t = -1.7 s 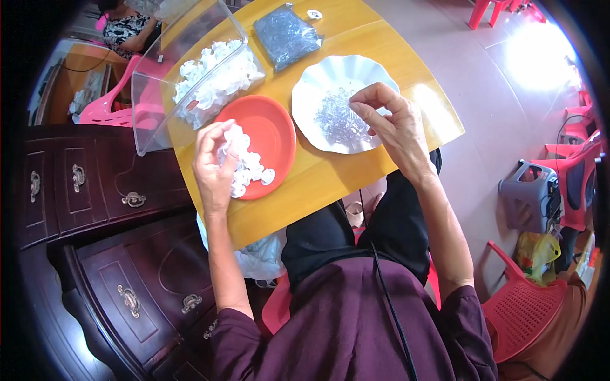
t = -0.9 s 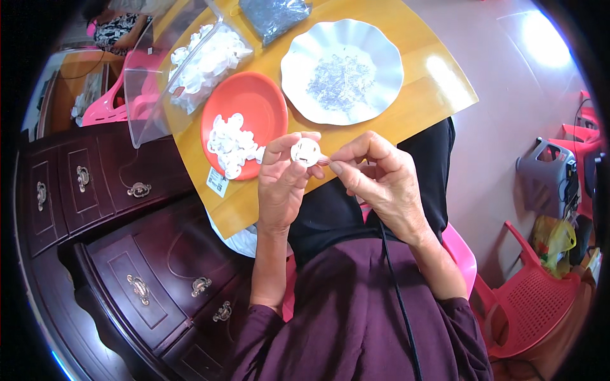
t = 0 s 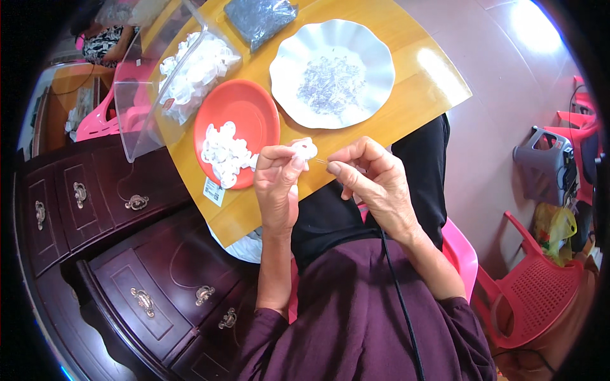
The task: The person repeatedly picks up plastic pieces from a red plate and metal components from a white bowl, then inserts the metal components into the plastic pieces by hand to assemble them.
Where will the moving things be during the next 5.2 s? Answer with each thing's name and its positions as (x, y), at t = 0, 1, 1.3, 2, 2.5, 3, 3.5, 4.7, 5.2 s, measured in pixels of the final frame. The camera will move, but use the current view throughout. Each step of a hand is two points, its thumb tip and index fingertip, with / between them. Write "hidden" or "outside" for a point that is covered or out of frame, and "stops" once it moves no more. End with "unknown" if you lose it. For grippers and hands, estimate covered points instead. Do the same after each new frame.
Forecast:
white round plastic piece: (304, 149) (303, 154) (303, 157) (311, 162) (313, 169) (319, 174) (322, 175) (141, 82) hidden
small metal wire clip: (321, 161) (317, 160) (317, 163) (324, 165) (324, 169) (330, 172) (332, 172) hidden hidden
left hand: (297, 161)/(288, 146) (306, 169)/(285, 156) (310, 171)/(286, 159) (321, 176)/(297, 166) (318, 186)/(298, 171) (323, 194)/(304, 163) (324, 192)/(313, 164) (148, 84)/(134, 77) (159, 79)/(152, 70)
right hand: (333, 167)/(332, 160) (322, 164)/(325, 160) (325, 167)/(326, 163) (335, 164)/(338, 164) (336, 166)/(336, 166) (336, 166)/(335, 166) (338, 173)/(346, 179) (336, 102)/(341, 89) (306, 87)/(310, 78)

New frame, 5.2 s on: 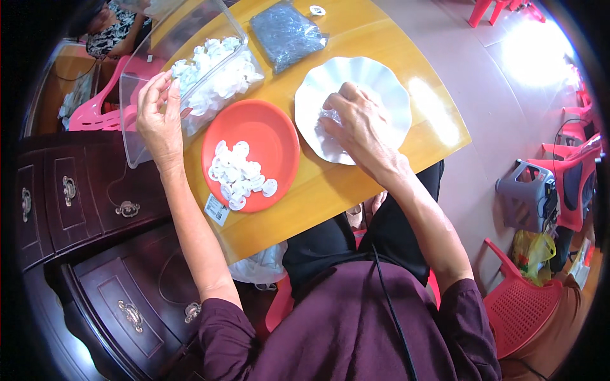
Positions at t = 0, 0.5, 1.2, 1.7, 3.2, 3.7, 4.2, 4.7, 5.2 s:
small metal wire clip: hidden hidden (319, 179) (313, 185) (326, 188) (330, 188) stops
left hand: (176, 82)/(170, 70) (184, 107)/(184, 93) (313, 181)/(318, 171) (302, 187)/(302, 184) (299, 188)/(298, 187) (306, 189)/(304, 190) (309, 189)/(305, 193) (310, 192)/(306, 192) (315, 198)/(305, 196)
right hand: (326, 120)/(331, 111) (334, 115)/(336, 114) (327, 173)/(319, 157) (320, 190)/(318, 188) (330, 194)/(333, 189) (335, 194)/(339, 187) (336, 198)/(341, 191) (338, 196)/(344, 190) (341, 196)/(345, 190)

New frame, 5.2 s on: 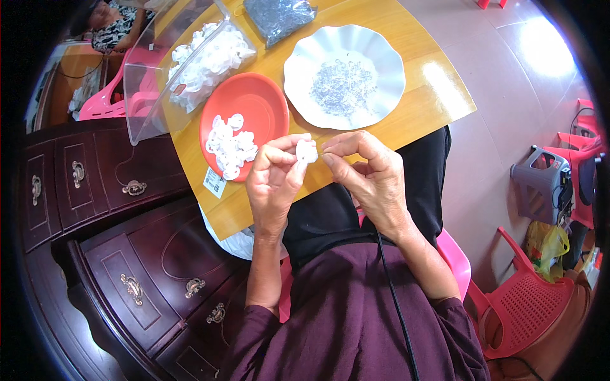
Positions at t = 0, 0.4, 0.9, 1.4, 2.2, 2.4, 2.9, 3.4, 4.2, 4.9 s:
white round plastic piece: (307, 150) (309, 154) (316, 154) (325, 162) (321, 151) (216, 78) hidden hidden hidden hidden
small metal wire clip: (320, 154) (322, 156) (328, 155) (335, 163) hidden hidden hidden hidden hidden hidden
left hand: (302, 164)/(292, 161) (305, 167)/(293, 156) (311, 166)/(301, 142) (321, 178)/(314, 148) (316, 164)/(313, 142) (219, 95)/(206, 75) (208, 103)/(202, 88) (239, 124)/(232, 115) (336, 182)/(326, 155) (341, 189)/(333, 165)
right hand: (329, 160)/(333, 154) (332, 162)/(335, 156) (335, 162)/(338, 156) (342, 162)/(343, 163) (335, 156)/(337, 155) (354, 131)/(361, 122) (356, 104)/(364, 100) (366, 96)/(368, 95) (336, 152)/(331, 149) (350, 175)/(356, 169)

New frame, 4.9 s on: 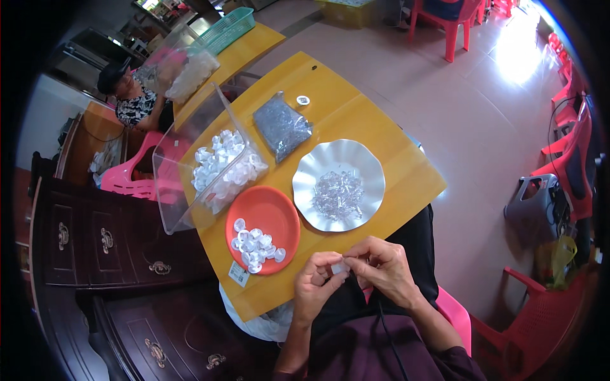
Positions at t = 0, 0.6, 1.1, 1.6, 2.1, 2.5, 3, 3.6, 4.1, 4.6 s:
white round plastic piece: (338, 268) (345, 251) (347, 256) (349, 259) (352, 260) (351, 262) (354, 261) (355, 266) (363, 263) (366, 264)
small metal wire clip: hidden (356, 252) (358, 256) (360, 261) (363, 264) (364, 267) (365, 265) (364, 266) (370, 263) hidden
left hand: (343, 273)/(335, 256) (341, 261)/(341, 238) (349, 267)/(342, 240) (351, 271)/(344, 245) (354, 273)/(346, 244) (355, 274)/(348, 248) (356, 273)/(349, 246) (357, 276)/(353, 255) (364, 279)/(356, 250) (366, 279)/(363, 260)
right hand: (348, 263)/(351, 257) (363, 255)/(363, 252) (362, 261)/(365, 258) (364, 266)/(367, 261) (367, 271)/(373, 267) (367, 272)/(374, 268) (368, 271)/(375, 266) (369, 271)/(374, 265) (373, 264)/(375, 259) (375, 264)/(375, 263)

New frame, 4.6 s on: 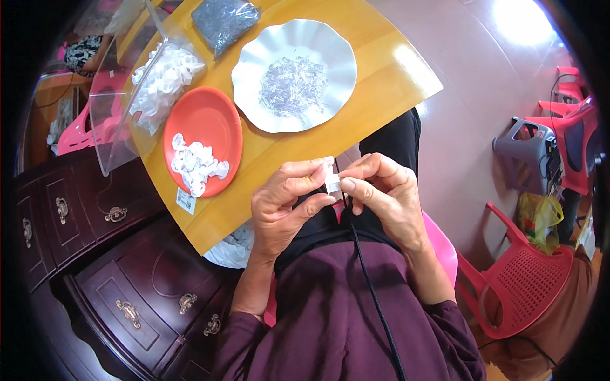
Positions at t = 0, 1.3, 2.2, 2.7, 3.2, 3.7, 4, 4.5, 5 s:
small metal wire clip: hidden hidden hidden hidden (292, 156) (263, 184) (232, 180) (239, 176) (239, 174)
left hand: (331, 201)/(327, 174) (128, 97)/(127, 83) (123, 97)/(124, 85) (233, 133)/(233, 117) (286, 165)/(283, 158) (211, 195)/(190, 182) (209, 184)/(189, 167) (184, 155)/(172, 143) (197, 142)/(195, 137)
right hand: (344, 181)/(344, 179) (336, 75)/(319, 62) (330, 85)/(332, 80) (312, 101)/(319, 90) (295, 163)/(298, 151) (268, 189)/(271, 184) (239, 180)/(243, 172) (247, 178)/(250, 172) (245, 177)/(247, 173)

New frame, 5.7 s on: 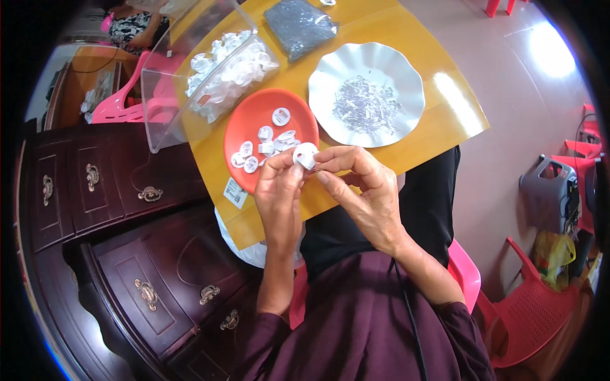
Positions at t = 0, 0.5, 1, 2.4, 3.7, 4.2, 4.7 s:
white round plastic piece: (305, 155) (322, 161) (328, 165) (347, 175) (361, 182) (350, 158) hidden
small metal wire clip: (315, 167) (338, 171) (344, 172) (361, 174) (371, 182) hidden hidden
left hand: (292, 166)/(294, 154) (313, 175)/(314, 162) (322, 177)/(319, 168) (347, 190)/(338, 180) (359, 200)/(356, 175) (341, 168)/(336, 144) (195, 72)/(183, 58)
right hand: (321, 177)/(326, 168) (344, 179)/(349, 173) (349, 181)/(355, 173) (368, 181)/(372, 174) (377, 186)/(377, 185) (367, 162)/(367, 160) (393, 93)/(391, 86)

